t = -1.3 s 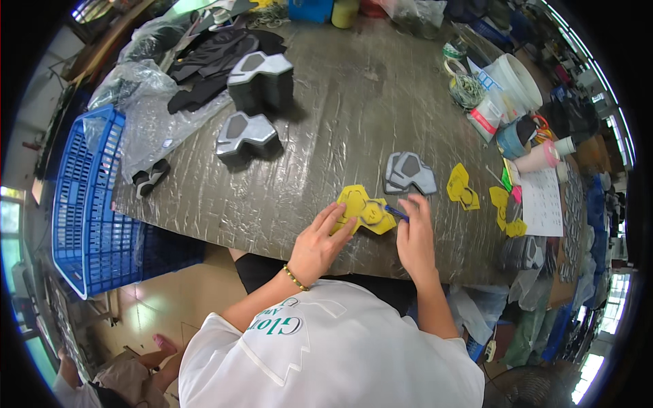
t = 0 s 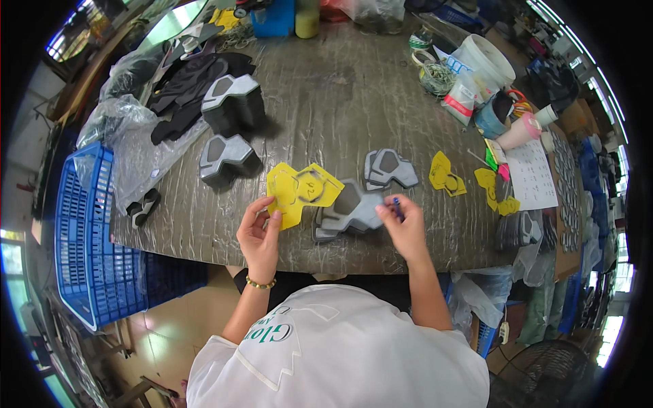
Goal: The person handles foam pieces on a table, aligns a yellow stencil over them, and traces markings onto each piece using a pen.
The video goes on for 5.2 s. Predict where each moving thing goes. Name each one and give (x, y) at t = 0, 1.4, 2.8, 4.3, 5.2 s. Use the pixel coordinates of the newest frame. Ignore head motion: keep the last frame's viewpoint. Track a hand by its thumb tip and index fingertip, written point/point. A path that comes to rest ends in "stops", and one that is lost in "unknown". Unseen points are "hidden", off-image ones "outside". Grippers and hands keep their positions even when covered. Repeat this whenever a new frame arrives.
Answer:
yellow stencil: (301, 191) (343, 213) (350, 213) (349, 212) (305, 194)
blue pen: (397, 208) (363, 241) (392, 200) (365, 226) (395, 209)
gray foam piece: (355, 207) (389, 169) stops
gray foam piece: (329, 228) hidden hidden hidden (356, 210)
left hand: (278, 216)/(270, 199) (334, 242)/(330, 218) (335, 242)/(338, 227) (334, 242)/(337, 226) (281, 217)/(275, 197)
right hand: (375, 211)/(380, 205) (364, 238)/(368, 217) (365, 202)/(367, 201) (371, 228)/(377, 206) (375, 211)/(380, 203)

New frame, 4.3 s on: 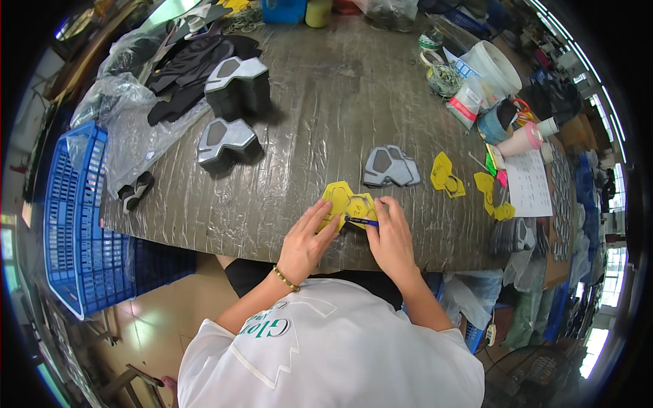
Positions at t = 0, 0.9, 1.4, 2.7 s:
yellow stencil: (348, 206) (306, 185) (344, 207) (341, 209)
blue pen: (363, 221) (395, 206) (369, 229) (359, 234)
gray foam piece: hidden (355, 204) (392, 166) (392, 166)
left hand: (331, 235)/(336, 220) (280, 208)/(274, 187) (322, 224)/(326, 206) (326, 238)/(324, 213)
right hand: (369, 224)/(377, 201) (375, 206)/(380, 199) (368, 236)/(369, 212) (362, 238)/(364, 212)

